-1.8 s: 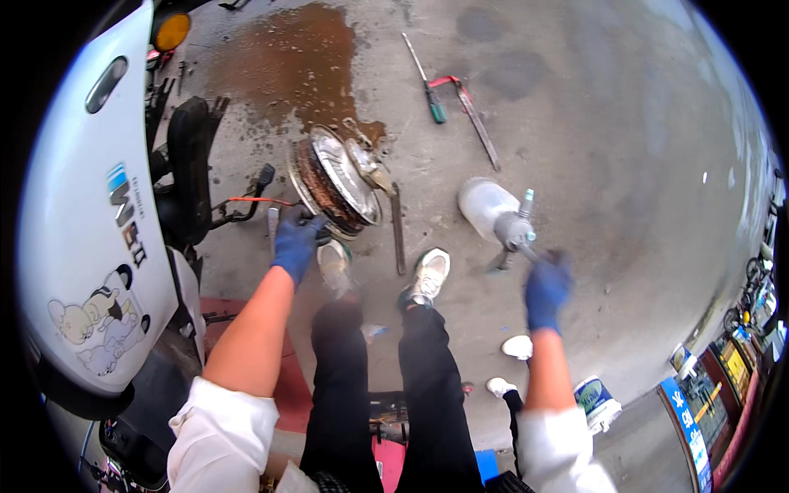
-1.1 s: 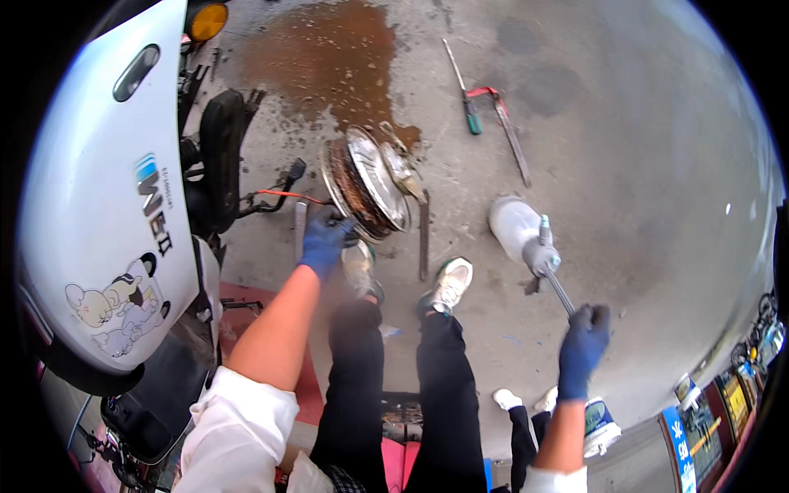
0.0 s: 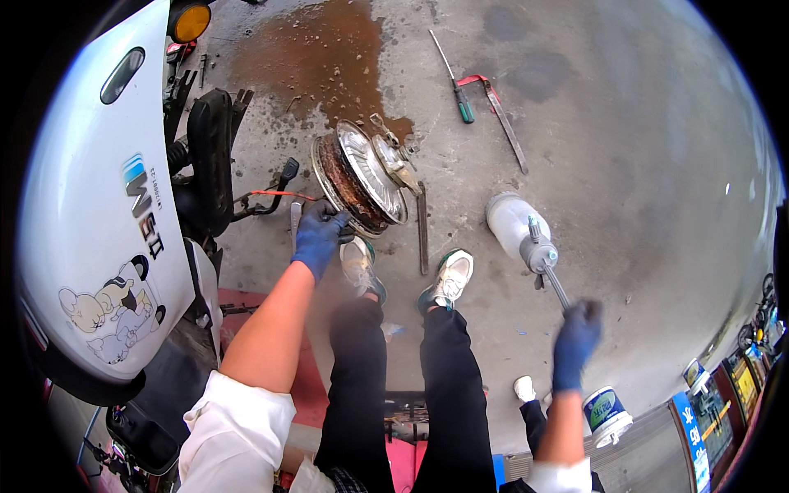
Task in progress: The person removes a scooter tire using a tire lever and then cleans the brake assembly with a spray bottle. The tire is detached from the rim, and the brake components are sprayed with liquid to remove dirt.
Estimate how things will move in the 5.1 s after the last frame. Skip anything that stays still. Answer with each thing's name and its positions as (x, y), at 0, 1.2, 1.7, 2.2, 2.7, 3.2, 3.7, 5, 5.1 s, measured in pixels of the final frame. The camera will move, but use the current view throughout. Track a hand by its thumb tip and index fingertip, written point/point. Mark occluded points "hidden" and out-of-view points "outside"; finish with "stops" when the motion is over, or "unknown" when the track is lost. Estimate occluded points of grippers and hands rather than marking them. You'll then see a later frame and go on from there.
rusty wheel rim with brake assembly: (360, 180) (375, 182) (376, 179) (375, 180) (374, 177) (377, 175) (373, 172) (357, 173) (358, 173)
translucent pump spray bottle with teal cap: (521, 232) (403, 295) (392, 285) (384, 271) (386, 258) (388, 244) (381, 242) (400, 273) (399, 274)
left hand: (348, 211)/(346, 210) (373, 224)/(370, 213) (376, 224)/(373, 214) (377, 224)/(371, 211) (377, 227)/(371, 215) (380, 227)/(375, 217) (378, 227)/(374, 217) (347, 198)/(344, 194) (347, 200)/(343, 195)
right hand: (579, 293)/(579, 298) (411, 325)/(414, 325) (383, 326)/(393, 320) (375, 304)/(380, 314) (380, 291)/(388, 303) (385, 272)/(389, 287) (379, 262)/(386, 276) (393, 304)/(403, 309) (399, 298)/(401, 309)

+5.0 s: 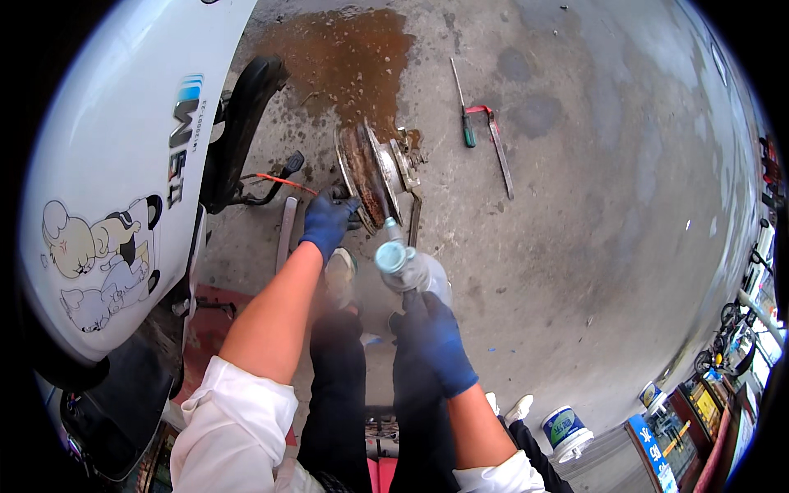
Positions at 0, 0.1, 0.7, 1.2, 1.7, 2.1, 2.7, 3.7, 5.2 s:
translucent pump spray bottle with teal cap: (409, 272) (407, 274) (406, 261) (397, 253) (401, 256) (398, 243) (394, 246) (406, 233) (413, 267)
right hand: (405, 301)/(409, 308) (411, 294)/(407, 308) (403, 285)/(405, 296) (397, 279)/(398, 291) (401, 278)/(404, 292) (395, 272)/(401, 283) (395, 264)/(402, 277) (409, 249)/(413, 268) (414, 287)/(415, 299)

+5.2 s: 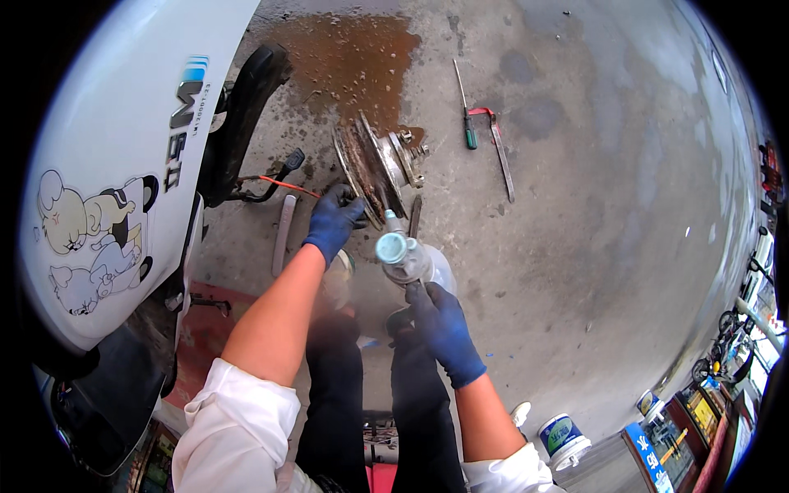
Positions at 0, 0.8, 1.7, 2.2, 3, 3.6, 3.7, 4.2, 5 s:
rusty wheel rim with brake assembly: (371, 168) (375, 166) (376, 170) (378, 165) (379, 165) (375, 179) (379, 182) (381, 181) (375, 177)
translucent pump spray bottle with teal cap: (413, 265) (403, 246) (407, 248) (401, 233) (413, 232) (422, 285) (414, 282) (400, 270) (394, 267)
left hand: (363, 199)/(361, 194) (366, 201)/(361, 198) (366, 213)/(359, 204) (372, 221)/(366, 206) (362, 202)/(358, 197) (355, 200)/(356, 202) (357, 208)/(355, 209) (358, 206)/(356, 206) (357, 198)/(355, 194)
right hand: (414, 285)/(415, 298) (406, 263)/(408, 280) (407, 267)/(416, 280) (406, 248)/(411, 267) (409, 251)/(413, 269) (419, 323)/(419, 307) (414, 317)/(411, 303) (391, 309)/(392, 298) (394, 287)/(395, 297)

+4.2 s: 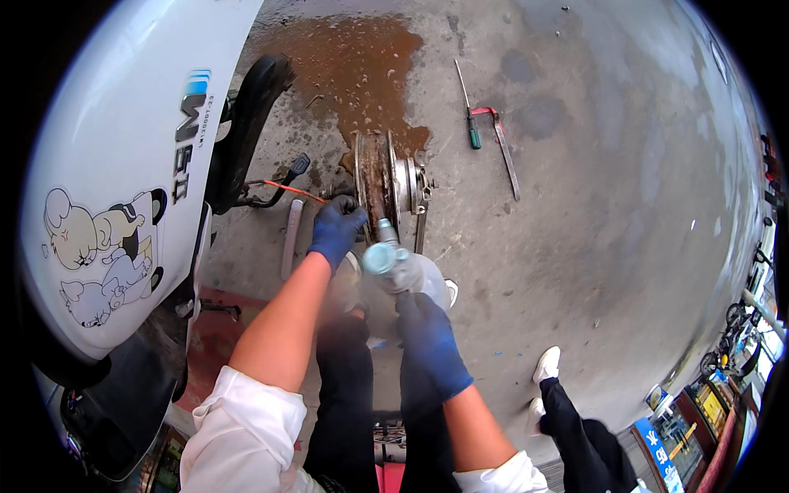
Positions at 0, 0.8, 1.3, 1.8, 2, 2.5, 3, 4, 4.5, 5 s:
rusty wheel rim with brake assembly: (385, 185) (378, 180) (383, 183) (383, 186) (384, 185) (384, 186) (383, 183) (384, 181) (380, 178) (370, 176)
translucent pump spray bottle with teal cap: (406, 274) (400, 271) (400, 259) (403, 263) (400, 265) (405, 256) (399, 253) (399, 248) (467, 290) (417, 278)
left hand: (362, 210)/(360, 210) (361, 202)/(359, 199) (368, 218)/(366, 218) (365, 229)/(358, 224) (370, 226)/(366, 226) (368, 230)/(364, 225) (373, 235)/(365, 227) (372, 229)/(369, 229) (358, 154)/(360, 159) (355, 199)/(354, 195)
right hand: (397, 312)/(399, 301) (401, 291)/(401, 300) (403, 276)/(406, 291) (397, 296)/(404, 299) (398, 290)/(400, 300) (403, 281)/(406, 296) (398, 273)/(403, 287) (398, 270)/(398, 285) (458, 311)/(462, 321) (425, 300)/(416, 305)

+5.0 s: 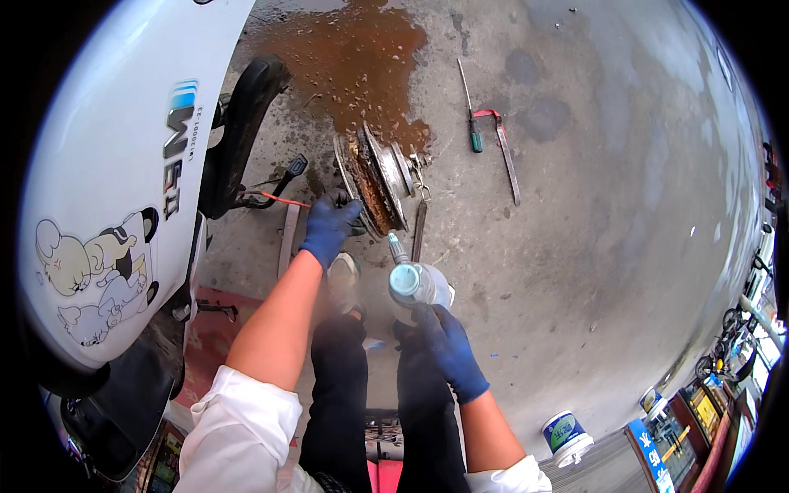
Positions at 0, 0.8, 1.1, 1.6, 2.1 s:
translucent pump spray bottle with teal cap: (419, 287) (407, 253) (401, 254) (398, 242) (400, 246)
right hand: (426, 310)/(417, 314) (409, 279)/(410, 295) (410, 281)/(407, 295) (404, 268)/(405, 282) (404, 270)/(405, 281)

